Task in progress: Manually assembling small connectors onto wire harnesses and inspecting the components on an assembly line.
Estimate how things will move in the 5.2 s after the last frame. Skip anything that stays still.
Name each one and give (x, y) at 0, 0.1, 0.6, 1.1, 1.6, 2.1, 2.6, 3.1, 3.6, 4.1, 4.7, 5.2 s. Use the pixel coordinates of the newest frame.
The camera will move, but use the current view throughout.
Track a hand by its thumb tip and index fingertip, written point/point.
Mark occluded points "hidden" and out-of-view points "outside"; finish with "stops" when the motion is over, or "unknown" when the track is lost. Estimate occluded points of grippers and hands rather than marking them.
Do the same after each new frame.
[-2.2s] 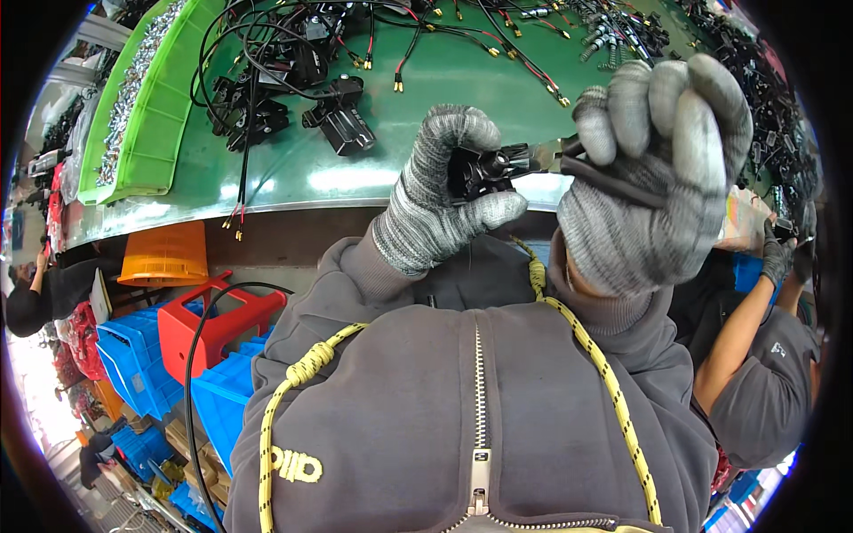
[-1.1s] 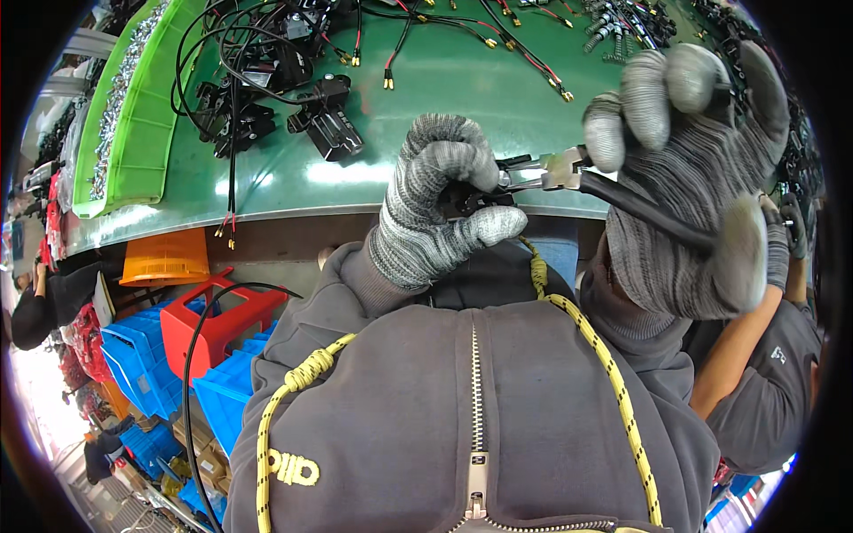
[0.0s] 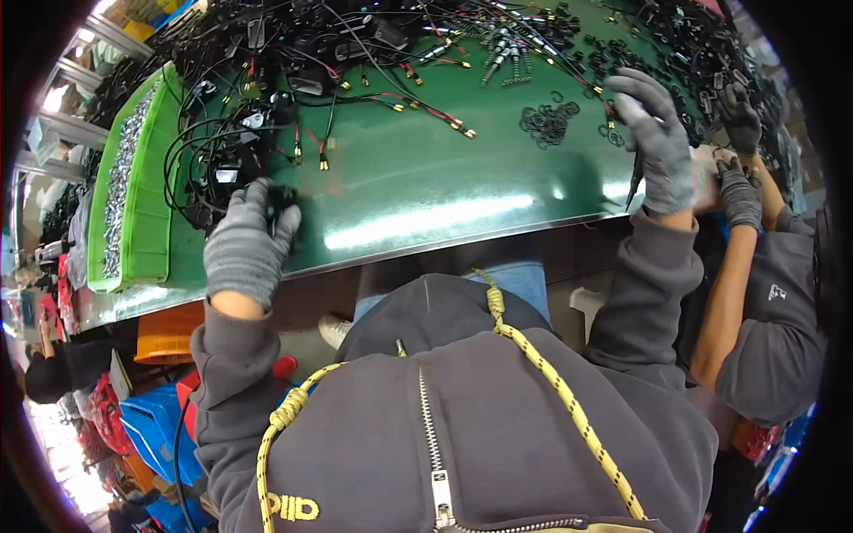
black-handled circlip pliers: (637, 173) (628, 172) (568, 163) (466, 158) (427, 230) (581, 90) (582, 74) (579, 73) (561, 109) (496, 180) (335, 208) (303, 212)
black brake housing with cable: (277, 207) (290, 220) (305, 227) (380, 228) (363, 237) (354, 217) (352, 215) (360, 221) (355, 216) (354, 224) (367, 235) (361, 233)
silver piston with spring: hidden hidden hidden (443, 145) (392, 216) (305, 206) (340, 223) (349, 222) (357, 221) (354, 218) (367, 216) hidden
left hand: (283, 222)/(259, 187) (296, 233)/(283, 190) (324, 218)/(297, 203) (427, 251)/(378, 194) (415, 266)/(368, 190) (345, 228)/(330, 182) (318, 232)/(347, 187) (340, 217)/(348, 196) (341, 215)/(350, 183) (358, 216)/(347, 182) (320, 190)/(371, 178) (319, 185)/(370, 185)
right hand: (626, 96)/(619, 78) (602, 87)/(598, 75) (529, 53)/(546, 50) (428, 180)/(428, 154) (401, 244)/(385, 212) (600, 74)/outside (594, 46)/outside (592, 46)/outside (628, 51)/outside (540, 132)/(495, 94) outside/(228, 38) (310, 52)/(217, 83)

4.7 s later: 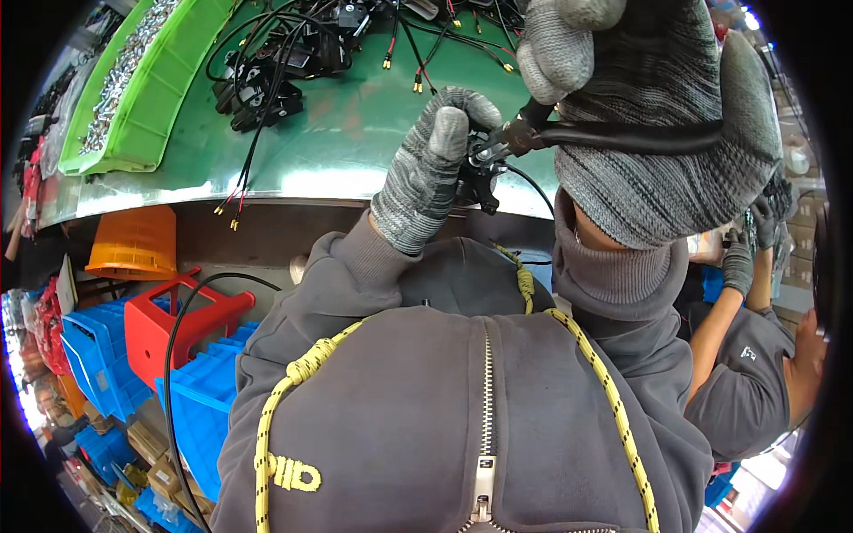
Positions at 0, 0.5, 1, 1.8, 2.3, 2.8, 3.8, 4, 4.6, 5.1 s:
black-handled circlip pliers: (546, 132) (503, 117) (511, 124) (557, 126) (560, 106) (585, 136) (523, 92) (528, 89) hidden hidden
black brake housing with cable: (480, 176) (470, 173) (483, 178) (486, 148) (475, 141) (505, 174) (503, 161) (509, 161) (498, 160) (506, 171)
silver piston with spring: (480, 156) hidden hidden hidden hidden (510, 156) (504, 145) (504, 149) (504, 161) (504, 171)
left hand: (449, 105)/(487, 119) (444, 100)/(482, 125) (473, 113)/(496, 133) (495, 108)/(489, 108) (503, 105)/(488, 114) (495, 113)/(514, 125) (487, 113)/(505, 116) (499, 124)/(503, 116) (513, 165)/(505, 125) (498, 139)/(505, 118)

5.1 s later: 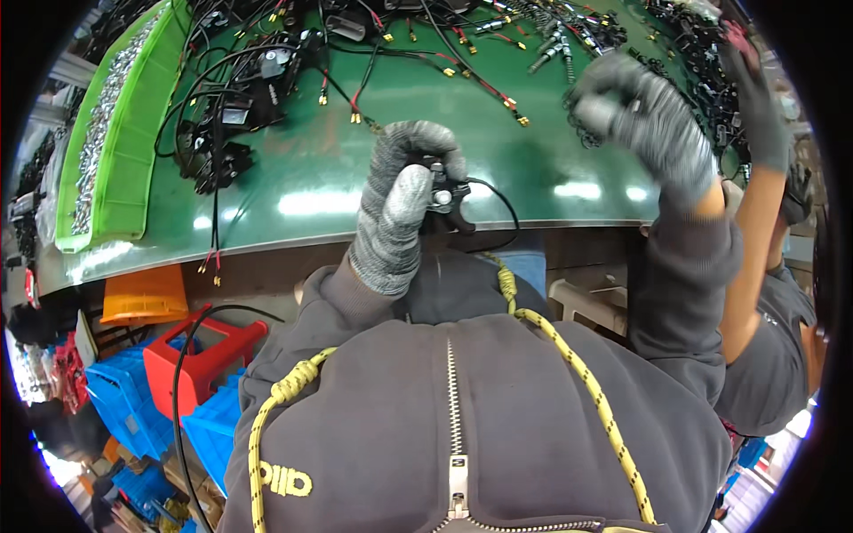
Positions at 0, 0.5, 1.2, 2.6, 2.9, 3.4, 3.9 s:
black-handled circlip pliers: hidden hidden (525, 168) (503, 202) (548, 186) (542, 182) (527, 180)
left hand: (425, 168)/(440, 137) (447, 183)/(450, 142) (447, 189)/(453, 141) (436, 155)/(450, 112) (435, 157)/(451, 115) (440, 172)/(450, 116) (440, 171)/(450, 122)
right hand: (595, 108)/(590, 94) (481, 207)/(487, 196) (479, 203)/(489, 192) (594, 171)/(615, 50) (696, 157)/(713, 74) (699, 147)/(689, 82) (704, 179)/(648, 47)

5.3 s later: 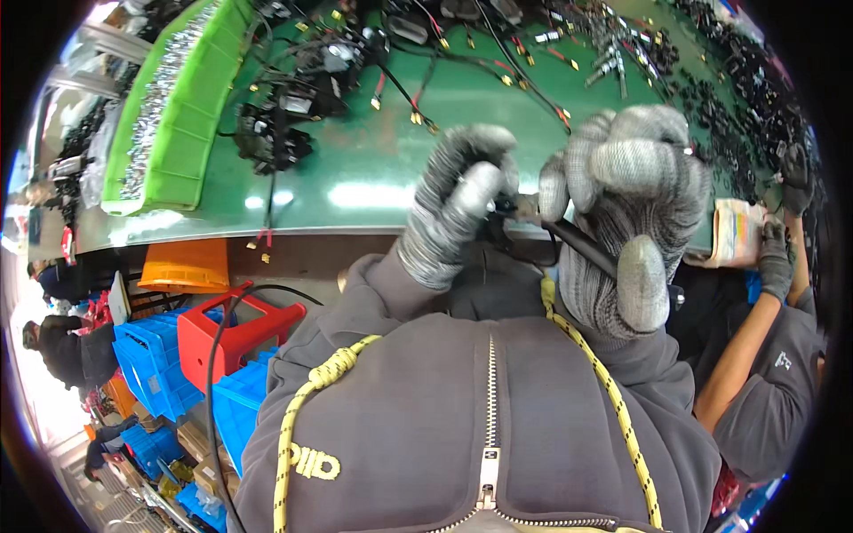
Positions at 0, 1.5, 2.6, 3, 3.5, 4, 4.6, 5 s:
black-handled circlip pliers: (549, 219) hidden hidden (657, 233) (574, 237) (517, 180) (539, 230) (668, 174)
black brake housing with cable: (280, 144) (273, 145) (291, 170) (299, 206) (451, 216) (482, 195) (497, 211) (526, 201)
silver piston with spring: hidden hidden (663, 43) (660, 161) (497, 187) (493, 148) (494, 181) (515, 178)
left hand: (493, 172)/(503, 142) (284, 160)/(252, 125) (320, 178)/(274, 140) (297, 193)/(282, 170) (453, 178)/(451, 153) (465, 165)/(454, 171) (487, 156)/(503, 133) (493, 168)/(496, 124)
right hand: (661, 261)/(620, 114) (708, 156)/(712, 146) (663, 51)/(665, 38) (686, 169)/(680, 127) (499, 200)/(512, 167) (489, 221)/(517, 150) (510, 221)/(524, 173) (643, 186)/(682, 123)

